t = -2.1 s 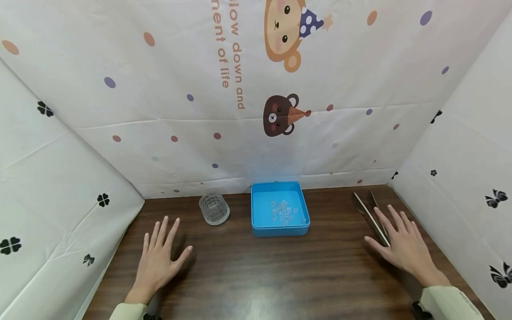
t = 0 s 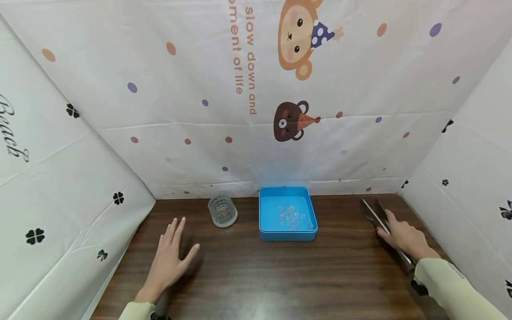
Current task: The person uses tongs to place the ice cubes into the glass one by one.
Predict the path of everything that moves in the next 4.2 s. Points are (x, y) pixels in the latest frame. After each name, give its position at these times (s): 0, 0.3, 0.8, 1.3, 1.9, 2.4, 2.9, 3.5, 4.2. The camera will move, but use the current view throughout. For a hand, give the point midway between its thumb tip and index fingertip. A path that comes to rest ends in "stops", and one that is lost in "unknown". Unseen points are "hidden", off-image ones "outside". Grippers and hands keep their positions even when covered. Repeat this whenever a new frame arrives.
metal tongs: (382, 225) (384, 219) (387, 217) (390, 220) (396, 225) (395, 222) (394, 218) (390, 215) (376, 208)
clear textured glass: (222, 212) (222, 212) (222, 212) (222, 211) (222, 210) (222, 213) (230, 227) (245, 253) (262, 269)
left hand: (191, 234) (197, 225) (206, 213) (215, 207) (221, 207) (221, 210) (228, 226) (245, 250) (263, 266)
right hand: (387, 222) (392, 219) (396, 220) (399, 225) (407, 231) (407, 227) (406, 225) (402, 221) (389, 212)

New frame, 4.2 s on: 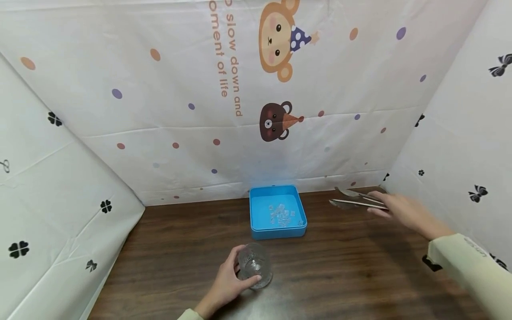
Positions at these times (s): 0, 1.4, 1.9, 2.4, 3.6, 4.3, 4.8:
metal tongs: (360, 201) (303, 204) (295, 212) (293, 215) (293, 216) (294, 209) (299, 208)
clear textured glass: (254, 266) (271, 271) stops
left hand: (256, 263) (275, 268) stops
right hand: (372, 204) (313, 206) (307, 214) (304, 218) (304, 218) (308, 209) (314, 206)

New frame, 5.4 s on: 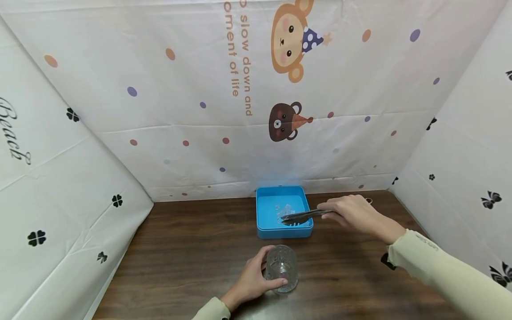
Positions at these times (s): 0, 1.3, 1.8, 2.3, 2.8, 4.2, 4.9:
metal tongs: (307, 215) (308, 234) (308, 236) (308, 235) (310, 217) (298, 207) (300, 218)
clear ice cube: (284, 220) (282, 243) (283, 264) stops
right hand: (323, 215) (320, 235) (320, 237) (321, 236) (325, 219) (311, 202) (308, 211)

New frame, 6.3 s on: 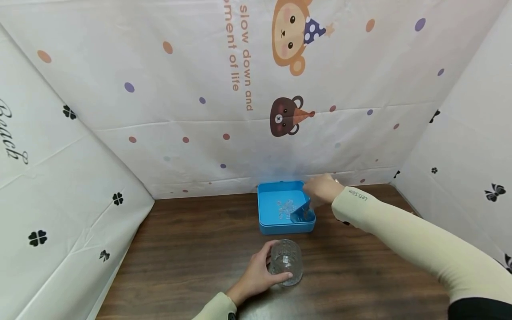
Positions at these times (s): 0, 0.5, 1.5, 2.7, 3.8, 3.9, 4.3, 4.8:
metal tongs: (303, 209) (308, 213) (309, 208) (298, 200) (299, 201) (299, 201) (300, 202) (301, 195)
right hand: (315, 207) (321, 207) (321, 205) (312, 201) (313, 201) (313, 202) (314, 202) (313, 196)

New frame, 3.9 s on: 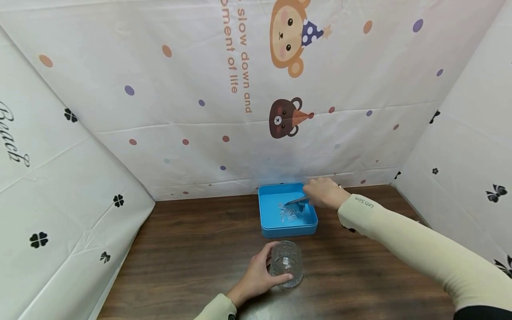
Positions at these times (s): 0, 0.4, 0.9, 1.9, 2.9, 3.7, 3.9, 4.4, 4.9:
metal tongs: (299, 203) (300, 203) (301, 197) (310, 195) (313, 215) (315, 230) (315, 231) stops
clear ice cube: hidden (287, 208) (283, 200) (288, 196) (288, 218) (289, 237) (289, 240) (290, 263) (290, 263)
right hand: (313, 203) (313, 203) (313, 197) (325, 198) (333, 218) (334, 233) stops

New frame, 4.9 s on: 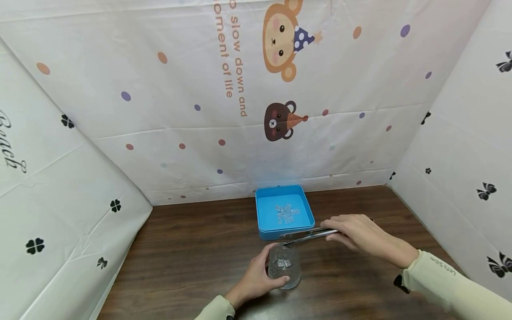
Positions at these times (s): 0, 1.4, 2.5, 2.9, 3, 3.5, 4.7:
metal tongs: (311, 236) (299, 202) (289, 194) (288, 196) (288, 196) (285, 195) (284, 197)
right hand: (327, 235) (312, 203) (301, 193) (300, 195) (300, 195) (296, 196) (296, 198)

